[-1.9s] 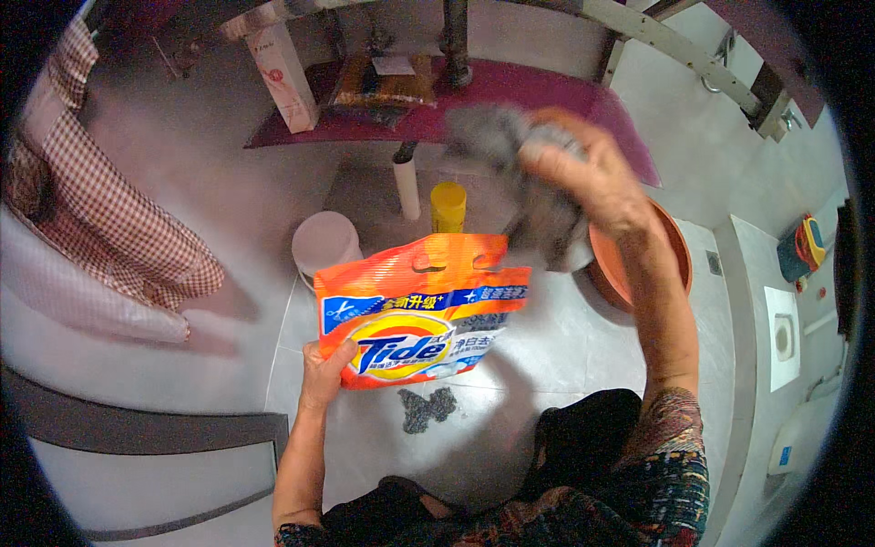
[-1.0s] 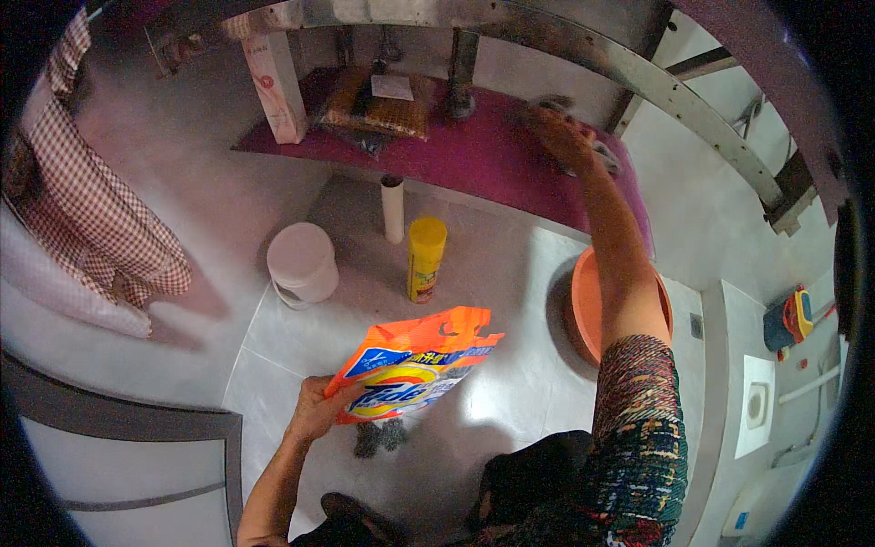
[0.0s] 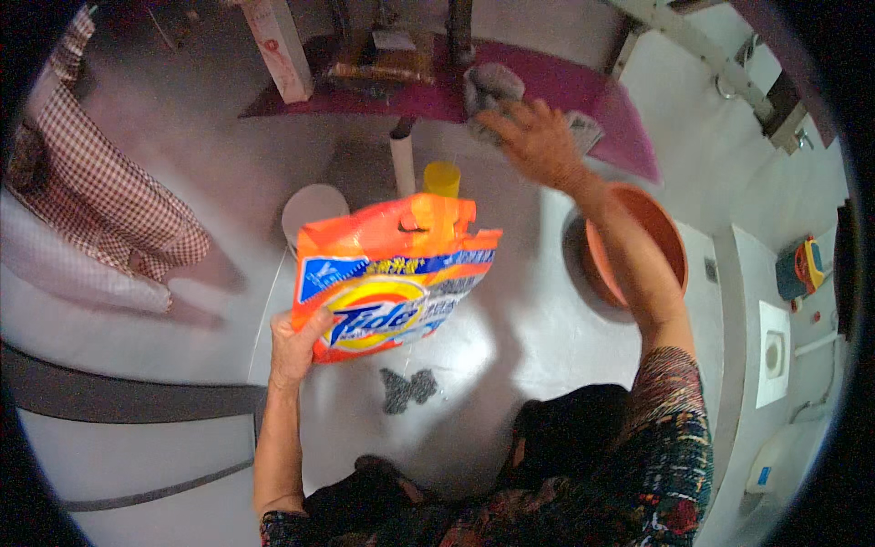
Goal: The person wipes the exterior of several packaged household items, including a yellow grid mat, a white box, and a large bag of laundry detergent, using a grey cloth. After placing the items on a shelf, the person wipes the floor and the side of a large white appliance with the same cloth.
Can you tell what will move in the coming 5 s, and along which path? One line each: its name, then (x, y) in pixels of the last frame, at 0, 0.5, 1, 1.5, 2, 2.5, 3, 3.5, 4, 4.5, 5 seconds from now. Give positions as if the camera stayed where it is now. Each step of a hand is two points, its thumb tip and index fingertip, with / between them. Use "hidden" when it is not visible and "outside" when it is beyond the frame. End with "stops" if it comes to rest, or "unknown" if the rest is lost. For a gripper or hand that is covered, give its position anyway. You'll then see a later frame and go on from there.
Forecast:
orange Tide detergent bag: (391, 280) (373, 275) (379, 244) (573, 116) (567, 43) (566, 33) (556, 25) (583, 75) stops
grey cloth: (509, 107) (560, 254) (496, 339) (496, 339) (496, 339) (496, 339) (496, 339) (496, 339) (496, 339) (491, 334) (489, 331)
left hand: (328, 310)/(334, 302) (304, 304)/(312, 293) (298, 277)/(308, 253) (409, 128)/(425, 127) (362, 216)/(368, 215) (352, 241)/(357, 241) (366, 242)/(372, 244) (355, 246)/(362, 247) (332, 248)/(340, 248) (368, 305)/(368, 298) (390, 385)/(390, 376)
right hand: (502, 142)/(485, 116) (561, 290)/(548, 269) (473, 293)/(463, 268) (661, 173)/(648, 163) (632, 68)/(627, 66) (612, 69)/(631, 73) (569, 83)/(559, 62) (487, 93)/(485, 53) (360, 91)/(355, 45) (505, 358)/(485, 319) (501, 347)/(489, 333)

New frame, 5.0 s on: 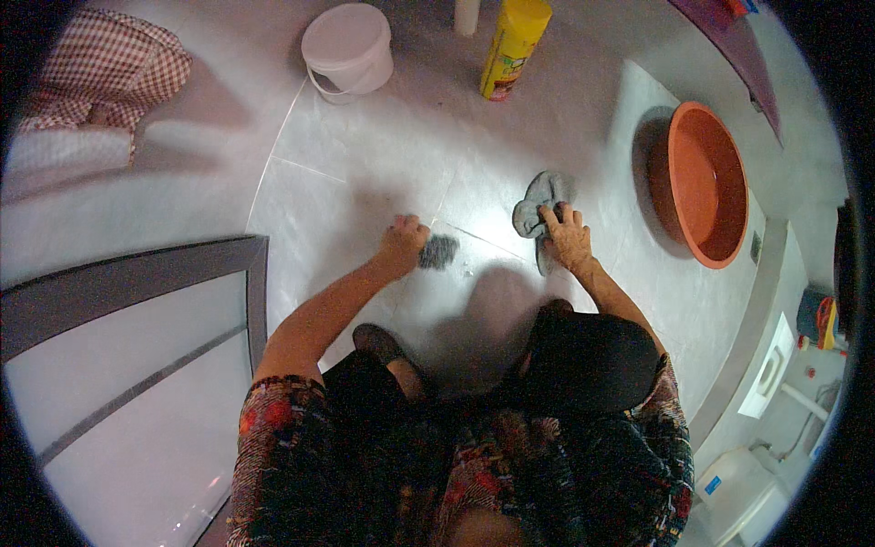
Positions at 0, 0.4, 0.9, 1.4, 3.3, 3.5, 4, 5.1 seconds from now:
grey cloth: (544, 212) (494, 228) (529, 269) (529, 269) (522, 184) (451, 258) (433, 157) (316, 201)
steel wool scrubber: (435, 252) (405, 196) (490, 221) (748, 31) hidden hidden hidden (748, 43)
left hand: (419, 247)/(419, 237) (414, 199)/(416, 202) (508, 224)/(511, 210) (461, 132)/(465, 137) (276, 102)/(280, 101) (283, 97)/(287, 96) (271, 126)/(278, 124) (264, 150)/(268, 152)
right hand: (552, 234)/(544, 215) (505, 257)/(493, 232) (536, 228)/(510, 187) (762, 63)/(770, 47) (540, 202)/(546, 186) (464, 276)/(474, 260) (454, 187)/(456, 160) (371, 224)/(356, 214)

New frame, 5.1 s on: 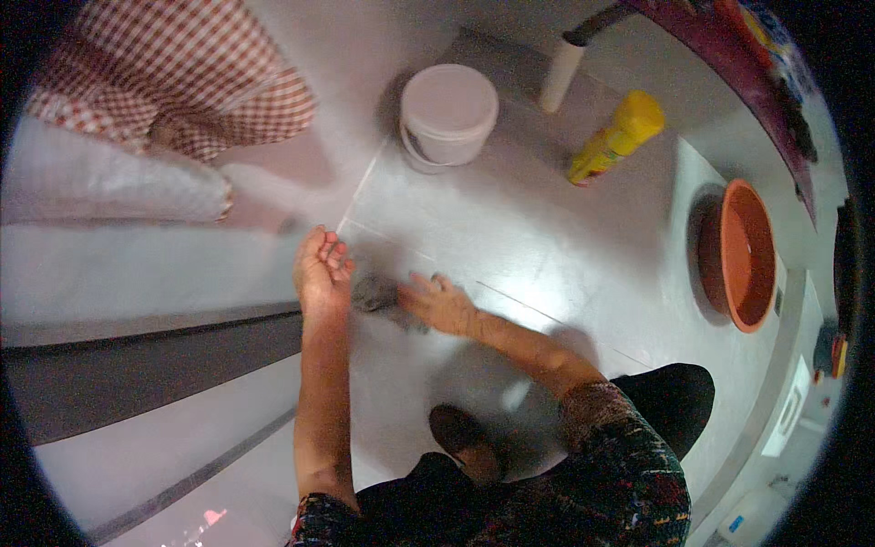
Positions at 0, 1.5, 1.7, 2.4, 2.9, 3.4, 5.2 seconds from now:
grey cloth: (383, 297) (548, 297) (515, 331) (128, 307) (59, 183) (203, 208) outside
red checkered apron with white lining: (164, 103) (164, 103) (164, 103) (164, 103) (164, 103) (113, 14) hidden
left hand: (318, 229)/(321, 230) (365, 301)/(355, 290) (318, 316)/(304, 301) (269, 383)/(215, 367) unknown
right hand: (425, 311)/(409, 299) (533, 303)/(529, 283) (506, 316)/(500, 293) (181, 302)/(143, 266) (113, 216)/(81, 213) (257, 207)/(228, 199) outside

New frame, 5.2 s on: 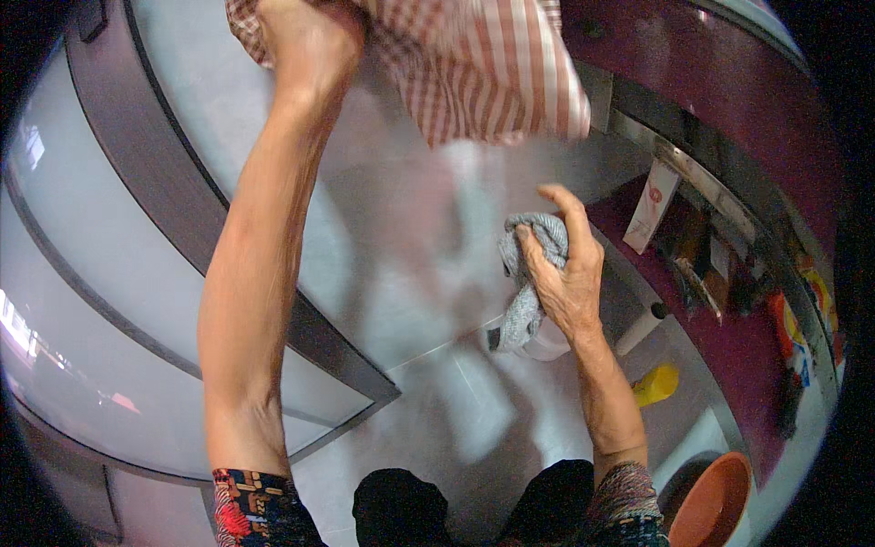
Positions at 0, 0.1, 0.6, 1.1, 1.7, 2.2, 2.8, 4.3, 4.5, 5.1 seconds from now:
grey cloth: (528, 273) (535, 280) (543, 325) (553, 309) (530, 325) (523, 330) (519, 342) (552, 108) (546, 131) (510, 297)
red checkered apron with white lining: (458, 62) (460, 45) (489, 25) (516, 8) (525, 3) outside (381, 45) (525, 20) (569, 22) (637, 6)
right hand: (527, 230)/(550, 190) (517, 241)/(537, 211) (540, 296)/(551, 282) (555, 285)/(566, 272) (531, 294)/(537, 285) (526, 308)/(534, 294) (518, 316)/(527, 299) (538, 63)/(530, 38) (520, 85)/(511, 44) (502, 268)/(507, 222)

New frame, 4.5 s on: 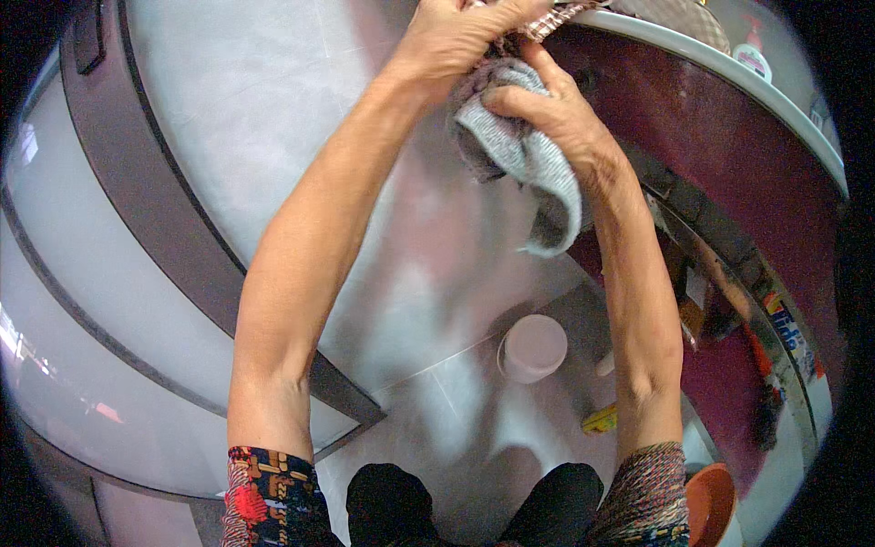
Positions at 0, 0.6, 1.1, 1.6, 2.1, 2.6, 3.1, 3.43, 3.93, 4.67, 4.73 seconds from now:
grey cloth: (520, 153) (472, 348) (472, 363) (363, 139) (143, 110) (200, 126) (470, 174) (413, 160) (403, 181) (287, 270) (263, 251)
red checkered apron with white lining: (554, 19) (638, 2) outside outside outside outside hidden hidden hidden hidden hidden
frosted glass door with dark frame: (123, 328) (123, 328) (123, 328) (123, 328) (123, 328) (123, 328) (123, 328) (123, 328) (123, 328) (77, 303) (83, 304)
left hand: (514, 2)/(515, 3) outside outside (301, 228)/(243, 200) (317, 244)/(266, 216) (319, 238)/(265, 210) (301, 239)/(242, 207) (304, 234)/(242, 201) (312, 265)/(265, 226) (239, 355)/(181, 351) (244, 357)/(190, 350)
right hand: (488, 97)/(481, 47) (463, 315)/(471, 259) (463, 351)/(470, 309) (367, 128)/(387, 92) (167, 147)/(168, 133) (222, 162)/(225, 115) (469, 161)/(495, 145) (409, 136)/(449, 106) (398, 161)/(433, 128) (292, 302)/(276, 294) (267, 260)/(255, 239)

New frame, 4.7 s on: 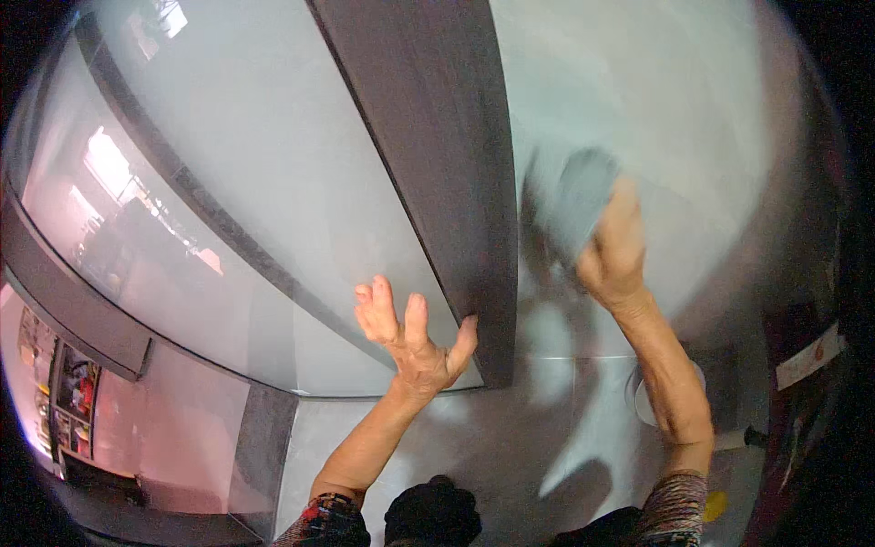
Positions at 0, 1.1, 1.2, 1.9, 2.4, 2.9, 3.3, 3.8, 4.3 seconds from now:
grey cloth: (577, 208) (477, 323) (477, 363) (392, 381) (516, 310) (439, 402) (472, 460) (398, 224) (431, 305)
frosted glass door with dark frame: (267, 205) (247, 356) (257, 337) (287, 344) (313, 338) (223, 345) (136, 477) (110, 518) hidden
left hand: (467, 313)/(412, 289) (443, 378)/(408, 332) (422, 400)/(389, 363) (372, 468)/(357, 450) (387, 463)/(380, 451) (346, 477)/(337, 467) (357, 505)/(360, 517) outside outside
right hand: (574, 220)/(576, 189) (460, 309)/(506, 254) (488, 336)/(524, 307) (410, 394)/(403, 390) (524, 250)/(536, 220) (413, 379)/(450, 326) (454, 452)/(461, 410) (383, 338)/(377, 287) (470, 326)/(459, 313)

